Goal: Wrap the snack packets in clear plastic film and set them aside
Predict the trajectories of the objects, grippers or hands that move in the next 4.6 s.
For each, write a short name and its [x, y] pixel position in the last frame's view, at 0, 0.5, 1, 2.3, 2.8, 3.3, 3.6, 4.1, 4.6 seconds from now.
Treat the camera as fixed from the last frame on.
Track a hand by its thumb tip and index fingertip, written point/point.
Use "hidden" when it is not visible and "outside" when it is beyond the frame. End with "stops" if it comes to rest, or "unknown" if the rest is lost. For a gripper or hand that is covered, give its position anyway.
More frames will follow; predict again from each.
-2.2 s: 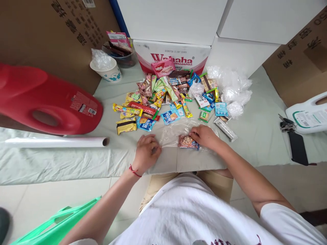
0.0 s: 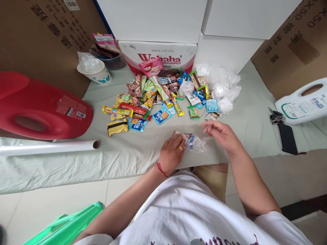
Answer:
bundle of blue and brown snack packets: [186, 140] [188, 142] [177, 140] [258, 106] [250, 104] stops
clear plastic film sheet: [195, 143] [195, 145] [177, 140] [257, 107] [249, 104] stops
white paper bowl: [96, 72] [96, 72] [96, 72] [96, 72] [94, 68] [147, 108] [176, 133] [174, 139] [173, 137]
crumpled plastic film wad: [88, 62] [88, 62] [88, 62] [88, 62] [88, 61] [145, 105] [157, 120] [172, 139] [210, 97]
left hand: [184, 147]/[188, 141] [184, 150]/[191, 145] [174, 151]/[181, 140] [175, 123]/[177, 125] [113, 73]/[105, 74] [141, 119]/[142, 124] [174, 146]/[177, 151] [168, 152]/[173, 154] [167, 151]/[173, 153]
right hand: [203, 131]/[197, 128] [199, 141]/[200, 145] [178, 133]/[175, 143] [251, 107]/[259, 112] unknown

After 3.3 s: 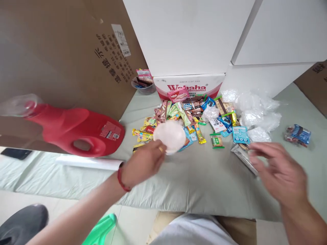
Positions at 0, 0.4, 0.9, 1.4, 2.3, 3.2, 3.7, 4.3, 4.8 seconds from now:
white paper bowl: [170, 137] [198, 169] [195, 179] [195, 178] outside hidden hidden hidden hidden
crumpled plastic film wad: [169, 135] [179, 153] [194, 177] [239, 124] [243, 124] stops
clear plastic tub: [145, 86] [145, 86] [145, 86] [145, 86] [145, 86] [142, 85] [142, 101] [185, 109] [165, 98]
pink snack pouch: [144, 75] [144, 75] [144, 75] [144, 75] [144, 75] [142, 74] [143, 89] [187, 104] [191, 109]
left hand: [163, 151]/[164, 155] [195, 187]/[198, 192] [187, 194]/[193, 198] [187, 194]/[194, 198] [179, 183]/[181, 180] [144, 95]/[141, 87] [145, 104]/[146, 106] [169, 111]/[165, 116] [168, 107]/[168, 112]

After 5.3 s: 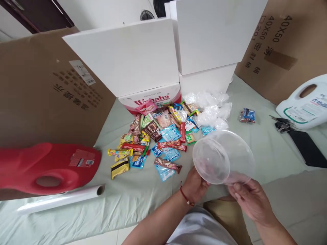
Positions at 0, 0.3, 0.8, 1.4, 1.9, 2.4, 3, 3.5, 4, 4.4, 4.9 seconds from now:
bundle of blue and brown snack packets: [247, 116] [247, 116] [247, 116] [240, 116] [247, 128] [249, 139] stops
clear plastic film sheet: [247, 116] [247, 116] [247, 116] [240, 116] [246, 129] [249, 139] stops
clear plastic tub: [223, 158] [260, 117] [239, 81] stops
clear plastic film sheet: hidden hidden hidden hidden hidden [221, 99] [191, 163] [187, 174] [194, 178] [197, 182] [196, 179]
light blue snack packet: [169, 156] [169, 156] [169, 156] [169, 156] [164, 151] [162, 153] stops
right hand: [236, 183]/[227, 172] [270, 138]/[268, 139] [251, 84]/[252, 82] [238, 121]/[239, 112] [237, 125]/[233, 122] [224, 102]/[224, 100] [197, 165]/[200, 159] [201, 188]/[197, 179] [201, 167]/[201, 169] [209, 164]/[208, 167] [206, 162]/[205, 163]

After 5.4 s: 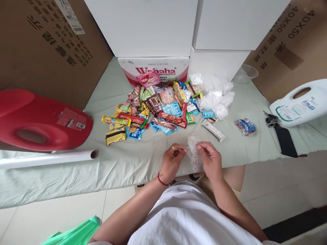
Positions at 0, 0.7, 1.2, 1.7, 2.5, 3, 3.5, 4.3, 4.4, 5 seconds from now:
clear plastic film sheet: [193, 151] [186, 148] [183, 142] [171, 148] [192, 153] [185, 148] [172, 152] [177, 152] [174, 150] [179, 156]
left hand: [187, 150]/[185, 151] [155, 144]/[150, 147] [154, 148]/[152, 151] [153, 153]/[149, 148] [189, 143]/[186, 145] [159, 142]/[156, 143] [156, 146]/[156, 147] [161, 133]/[160, 135] [158, 133]/[156, 134] [162, 160]/[168, 158]
right hand: [197, 147]/[196, 148] [219, 146]/[219, 148] [213, 136]/[212, 132] [189, 146]/[183, 145] [192, 155]/[185, 153] [206, 161]/[201, 161] [191, 153]/[192, 141] [165, 171]/[163, 172] [161, 174]/[159, 175] [154, 180]/[152, 183]

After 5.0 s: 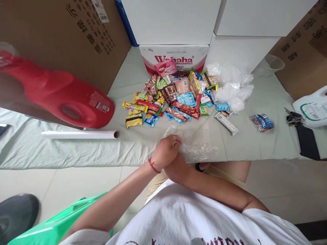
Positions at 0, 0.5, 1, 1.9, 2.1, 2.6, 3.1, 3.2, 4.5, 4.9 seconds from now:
clear plastic film sheet: [193, 142] [188, 135] [179, 142] [182, 142] stops
silver snack bar: [226, 123] [226, 123] [226, 123] [226, 123] [226, 123] [226, 123] [226, 123] [226, 123] [221, 118] [200, 123]
pink and brown wafer bar: [177, 114] [177, 114] [177, 114] [181, 109] [188, 104] [176, 139] [173, 139] [180, 137] [180, 141] [180, 141]
red snack bar: [186, 110] [186, 110] [186, 110] [184, 106] [191, 101] [178, 136] [178, 134] [179, 133] hidden hidden
left hand: [175, 145]/[181, 143] [182, 142]/[184, 132] [165, 134]/[162, 123] [169, 139]/[166, 126] [170, 139]/[166, 127] [165, 132]/[165, 122] stops
right hand: [166, 163]/[164, 166] [183, 141]/[182, 135] [193, 134]/[193, 130] [188, 115]/[189, 110] [192, 111]/[195, 108] [182, 142]/[183, 136] [180, 140]/[181, 138] [183, 137]/[184, 134] [222, 122]/[225, 117] [203, 130]/[202, 121]

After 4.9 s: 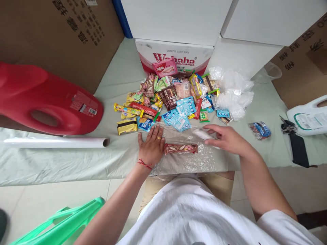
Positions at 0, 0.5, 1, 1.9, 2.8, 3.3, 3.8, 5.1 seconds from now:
clear plastic film sheet: [187, 152] [187, 152] [187, 152] [187, 152] [187, 152] [180, 154] [175, 154] [174, 152]
silver snack bar: [205, 135] [174, 141] stops
red snack bar: hidden hidden hidden hidden hidden [179, 164] [176, 164] [177, 142]
red snack bar: [198, 109] [198, 109] [198, 107] [202, 106] [174, 146] stops
left hand: [163, 138]/[163, 127] [163, 139]/[163, 128] [162, 138]/[162, 128] [162, 139]/[164, 128] [162, 139]/[163, 128] [156, 137]/[158, 130] [168, 128]/[170, 123] [168, 129]/[169, 131]
right hand: [206, 140]/[203, 129] [179, 145]/[176, 140] [193, 117]/[196, 110] [201, 111]/[206, 105] [184, 146]/[181, 143] [191, 128]/[190, 119] [181, 160]/[181, 156] [180, 153]/[178, 148]

